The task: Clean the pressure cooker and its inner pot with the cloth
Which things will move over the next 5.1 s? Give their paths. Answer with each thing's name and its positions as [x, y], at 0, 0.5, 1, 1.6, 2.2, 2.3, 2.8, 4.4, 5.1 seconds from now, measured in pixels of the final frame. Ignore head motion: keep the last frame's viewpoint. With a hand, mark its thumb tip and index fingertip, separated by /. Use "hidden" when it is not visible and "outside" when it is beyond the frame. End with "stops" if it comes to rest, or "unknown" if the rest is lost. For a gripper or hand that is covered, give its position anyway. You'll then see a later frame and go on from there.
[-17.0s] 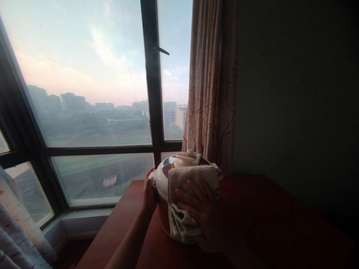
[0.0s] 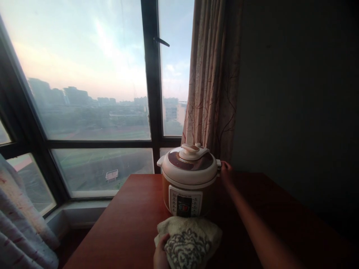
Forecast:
patterned beige cloth: [188, 239] [141, 210] [184, 218] [184, 190] [176, 198] [179, 200] [190, 223] [157, 156] [157, 164]
left hand: [174, 232]/[174, 226] [138, 210]/[141, 202] [203, 229]/[198, 209] [188, 198]/[193, 185] [186, 208]/[179, 193] [187, 212]/[190, 199] [188, 238]/[195, 238] [158, 150]/[157, 154] [164, 161]/[164, 158]

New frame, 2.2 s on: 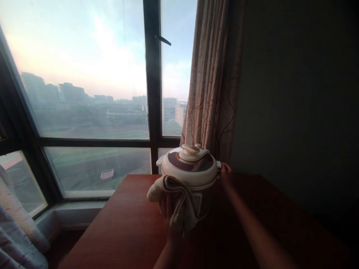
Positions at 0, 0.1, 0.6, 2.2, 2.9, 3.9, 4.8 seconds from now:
patterned beige cloth: [175, 200] [178, 202] [188, 225] [155, 157] [155, 164] [149, 175] [150, 175]
pressure cooker body with control panel: [194, 200] [194, 200] [189, 199] [187, 202] [186, 205] [185, 208] [183, 208]
left hand: [185, 210]/[179, 195] [186, 214]/[189, 201] [187, 242]/[194, 241] [156, 150]/[155, 154] [163, 162]/[163, 159] [155, 165]/[154, 165] [155, 165]/[155, 164]
right hand: [220, 161]/[219, 162] [220, 161]/[219, 162] [219, 161]/[219, 161] [219, 161]/[219, 161] [218, 160]/[218, 161] [213, 147]/[212, 149] [185, 139]/[190, 141]

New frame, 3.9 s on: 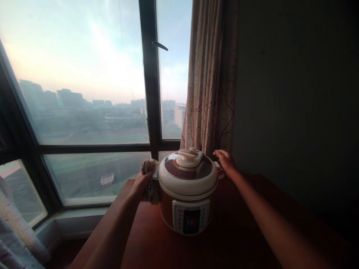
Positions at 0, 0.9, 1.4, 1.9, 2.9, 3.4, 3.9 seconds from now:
patterned beige cloth: [150, 179] [151, 179] [151, 178] [150, 178] [150, 178] [150, 178] [148, 169]
white and brown pressure cooker lid: [188, 171] [190, 163] [243, 160] [278, 217] [255, 223] [254, 224] [249, 221]
pressure cooker body with control panel: [187, 212] [187, 211] [187, 208] [187, 209] [186, 210] [187, 210] [185, 185]
left hand: [156, 169]/[155, 169] [156, 169]/[156, 168] [155, 169]/[154, 168] [155, 169]/[154, 169] [155, 169]/[152, 168] [155, 169]/[153, 168] [154, 159]/[150, 160]
right hand: [214, 149]/[212, 151] [185, 142]/[190, 144] [235, 135]/[238, 134] [262, 187]/[266, 186] [244, 196]/[247, 196] [242, 199]/[245, 199] [240, 185]/[242, 184]

